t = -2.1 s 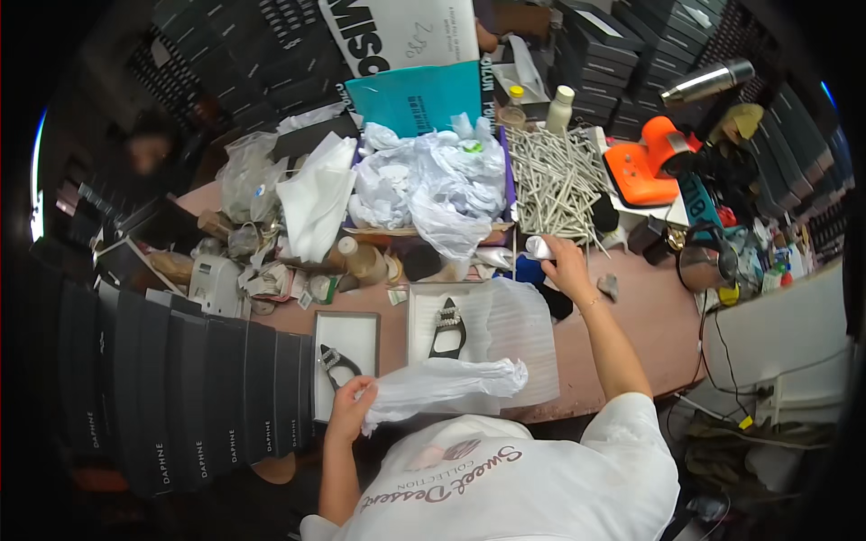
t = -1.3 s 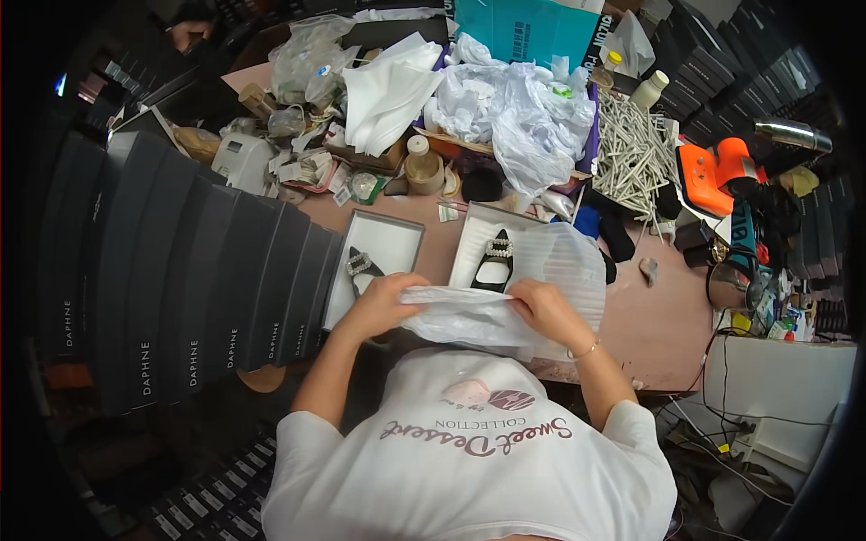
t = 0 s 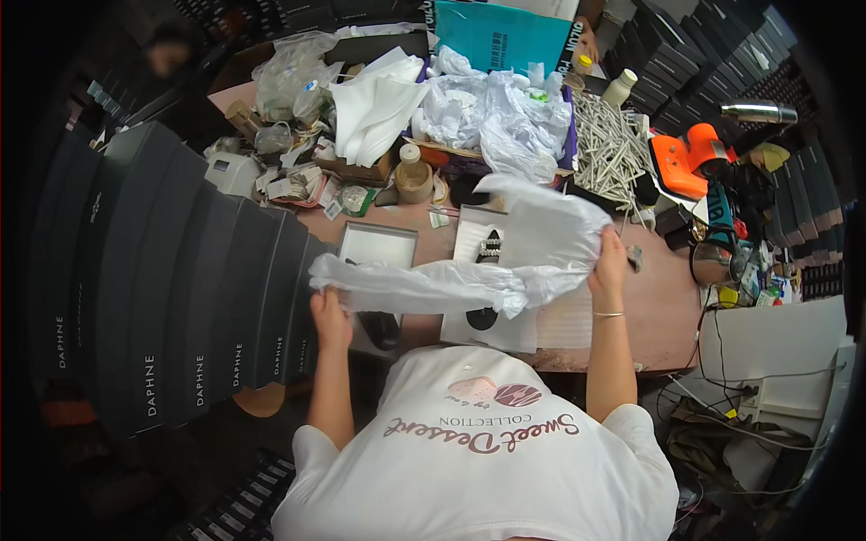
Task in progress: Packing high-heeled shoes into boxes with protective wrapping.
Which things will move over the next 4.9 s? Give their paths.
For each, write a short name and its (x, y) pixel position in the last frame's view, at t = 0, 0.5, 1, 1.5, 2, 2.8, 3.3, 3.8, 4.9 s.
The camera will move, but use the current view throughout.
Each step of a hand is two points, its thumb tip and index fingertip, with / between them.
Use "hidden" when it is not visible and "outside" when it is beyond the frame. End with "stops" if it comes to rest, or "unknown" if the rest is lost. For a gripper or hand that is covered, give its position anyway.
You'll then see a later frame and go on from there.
translucent white wrapping sheet: (541, 250) (535, 244) (661, 221) (589, 281) (570, 268) (504, 296) (474, 321) (487, 311) (445, 317)
translucent white wrapping sheet: (419, 287) (407, 311) (424, 260) (430, 198) (461, 156) (456, 180) stops
left hand: (334, 286)/(338, 277) (328, 342)/(328, 334) (334, 282)/(329, 272) (444, 260)/(444, 230) (482, 192)/(494, 177) (436, 289)/(444, 276) (379, 296)/(381, 290) (379, 286)/(388, 280) (381, 296)/(382, 291)
right hand: (605, 224)/(593, 225) (675, 150)/(663, 142) (720, 199)/(713, 188) (609, 206)/(596, 204) (566, 230)/(555, 240) (536, 292)/(512, 282) (563, 318)/(568, 310) (587, 317)/(584, 311) (508, 363)/(506, 354)

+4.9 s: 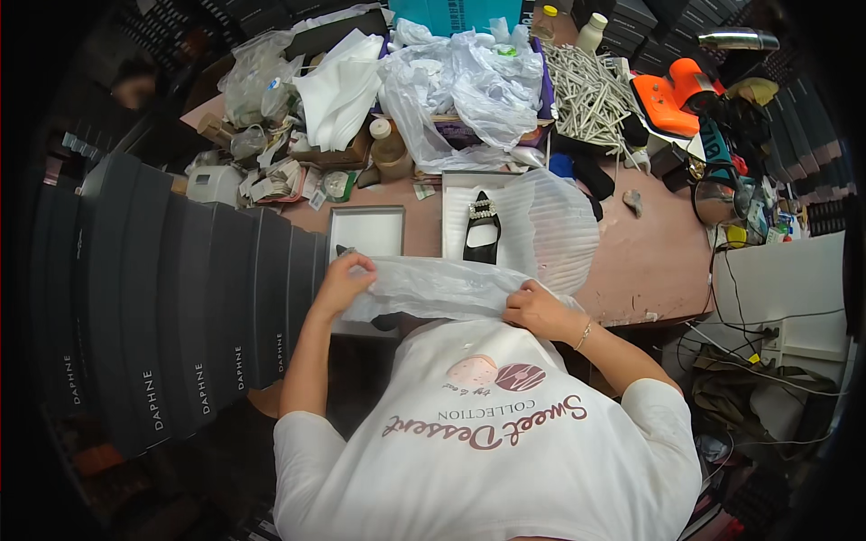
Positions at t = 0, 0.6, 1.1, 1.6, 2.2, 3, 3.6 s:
black high-heeled shoe with jeweled buckle: (346, 256) (346, 256) (346, 256) (346, 256) (346, 256) (362, 312) (431, 321)
translucent white wrapping sheet: (440, 288) (435, 284) (433, 284) (401, 266) (406, 251) (410, 217) (391, 254)
white shoe toe insert: (361, 280) (361, 280) (361, 280) (361, 280) (356, 289) (350, 301) (434, 312)
left hand: (372, 278)/(371, 272) (355, 264)/(363, 244) (371, 263)/(379, 244) (399, 265)/(395, 250) (365, 219)/(364, 215) (371, 328)/(376, 320) (417, 281)/(423, 271)
right hand: (513, 326)/(509, 317) (505, 286)/(505, 276) (487, 273)/(484, 251) (423, 259)/(419, 248) (579, 305)/(582, 304) (430, 215)/(425, 207) (458, 275)/(450, 274)

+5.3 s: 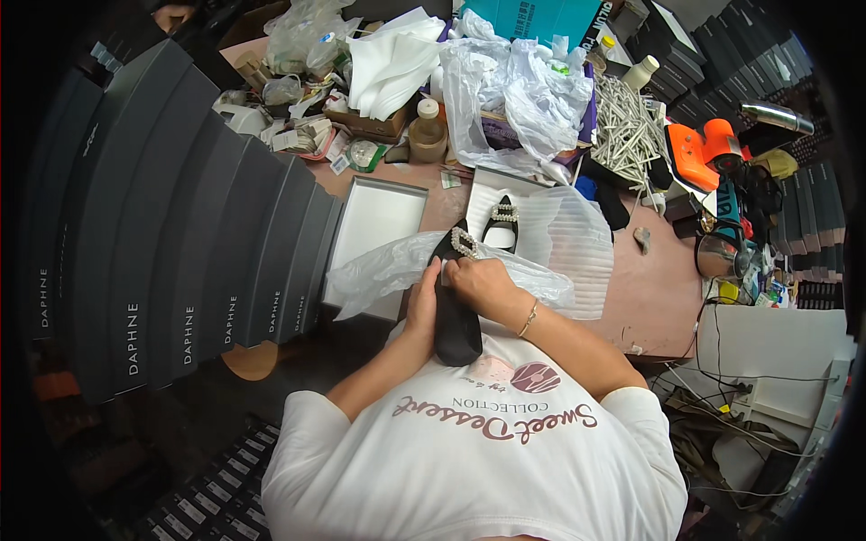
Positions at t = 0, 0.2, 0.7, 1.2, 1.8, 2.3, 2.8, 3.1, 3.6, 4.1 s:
translucent white wrapping sheet: (406, 266) (403, 267) (407, 267) (406, 265) (407, 266) (413, 262) (412, 262) (414, 264) (487, 275) (442, 246)
white shoe toe insert: (448, 272) (448, 273) (448, 270) (449, 267) (451, 267) (498, 261) (482, 269) (459, 271) (453, 280) (465, 290)
left hand: (432, 258)/(455, 266) (435, 259)/(456, 270) (429, 258)/(455, 267) (429, 260)/(455, 265) (435, 258)/(459, 263) (436, 258)/(462, 264) (434, 258)/(462, 266) (436, 257)/(464, 266) (425, 265)/(457, 268) (451, 283)/(460, 272)
right hand: (460, 280)/(458, 273) (453, 280)/(462, 272) (442, 275)/(454, 268) (471, 286)/(469, 272) (466, 281)/(472, 275) (518, 267)/(520, 271) (500, 281)/(498, 272) (472, 297)/(469, 294) (502, 257)/(500, 237) (498, 263)/(489, 254)

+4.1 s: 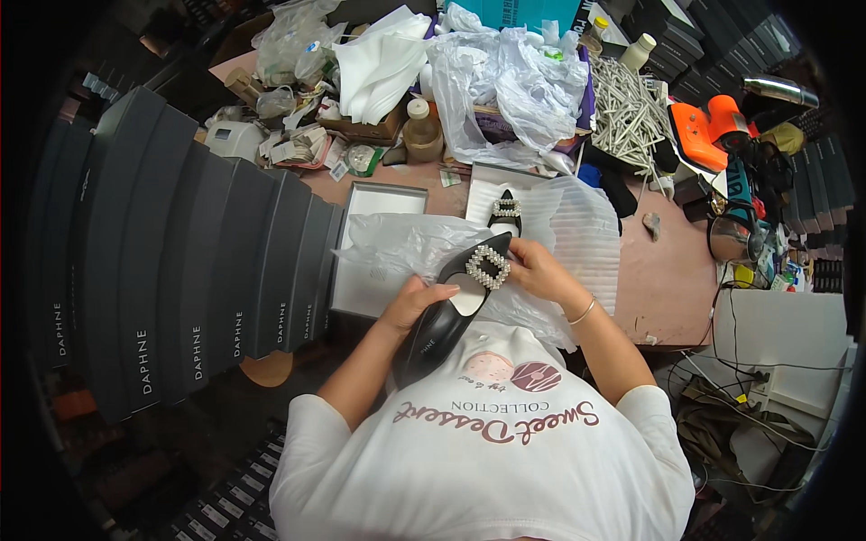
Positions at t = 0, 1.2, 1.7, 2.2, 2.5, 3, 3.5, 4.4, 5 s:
black high-heeled shoe with jeweled buckle: (451, 308) (438, 307) (432, 328) (430, 333) (436, 333) (448, 342) (442, 319) (456, 271) (451, 277)
translucent white wrapping sheet: (440, 250) (433, 257) (461, 287) (479, 282) (479, 296) (494, 305) (513, 270) (459, 223) (458, 228)
left hand: (451, 288)/(460, 275) (429, 286)/(438, 290) (439, 274)/(448, 251) (431, 285)/(450, 257) (450, 293)/(471, 265) (459, 313)/(487, 281) (453, 274)/(462, 244) (443, 240)/(434, 202) (457, 251)/(449, 220)
right hand: (498, 264)/(489, 255) (510, 269)/(510, 260) (482, 296)/(466, 288) (474, 321)/(477, 316) (487, 331)/(493, 328) (502, 347)/(497, 335) (454, 307)/(457, 301) (465, 209)/(481, 201) (480, 211)/(487, 211)

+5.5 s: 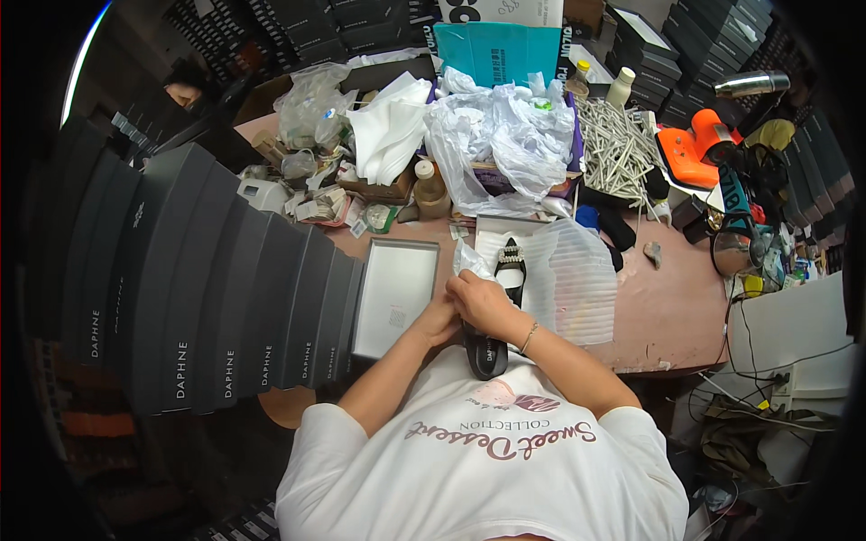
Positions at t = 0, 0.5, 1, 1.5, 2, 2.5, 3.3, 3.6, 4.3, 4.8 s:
black high-heeled shoe with jeweled buckle: (480, 325) (481, 317) (478, 313) (475, 312) (472, 312) (418, 298) (386, 286) stops
translucent white wrapping sheet: (470, 265) (473, 277) (464, 258) (463, 258) (460, 258) (415, 256) (374, 260) stops
translucent white wrapping sheet: (467, 193) (467, 193) (467, 193) (467, 193) (467, 193) (467, 193) (467, 193) (462, 189) (467, 263) (483, 304)
left hand: (464, 287)/(472, 278) (471, 286)/(468, 262) (462, 283)/(458, 260) (461, 281)/(457, 256) (445, 272)/(459, 268) (388, 254)/(432, 251) (491, 279)/(481, 261) (463, 202)/(454, 201) (435, 264)/(445, 251) (410, 298)/(410, 288)
right hand: (457, 296)/(454, 288) (494, 325)/(491, 309) (475, 279)/(484, 260) (472, 282)/(481, 258) (473, 283)/(479, 252) (512, 305)/(511, 294) (528, 205)/(527, 169) (490, 233)/(490, 218) (521, 243)/(515, 237) (564, 302)/(556, 287)

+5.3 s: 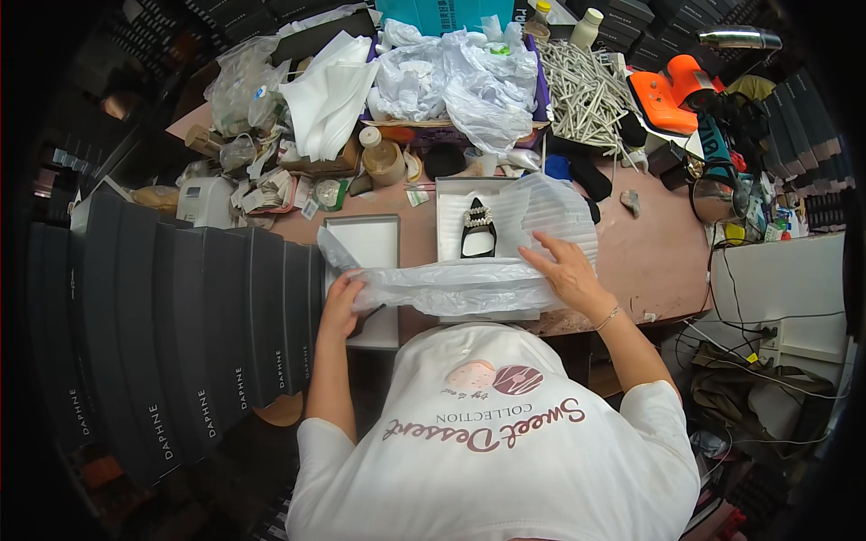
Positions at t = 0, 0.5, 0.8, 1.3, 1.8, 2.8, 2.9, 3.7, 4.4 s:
black high-heeled shoe with jeweled buckle: (478, 243) (478, 243) (478, 243) (478, 243) (478, 243) (478, 273) (482, 262) (457, 380) (480, 319)
translucent white wrapping sheet: (457, 288) (444, 288) (439, 290) (468, 272) (477, 286) (522, 232) (528, 227) (427, 295) (447, 258)
left hand: (362, 282)/(365, 271) (365, 278)/(362, 268) (369, 274)/(364, 248) (367, 266)/(356, 234) (468, 281)/(469, 263) (471, 262)/(461, 260) (487, 248)/(484, 247) (447, 308)/(474, 316) (473, 312)/(482, 292)
right hand: (549, 268)/(523, 250) (534, 299)/(514, 280) (464, 285)/(458, 263) (588, 292)/(584, 287) (559, 296)/(554, 285) (582, 234)/(576, 227) (590, 222)/(583, 211) (488, 274)/(468, 261) (540, 281)/(530, 280)

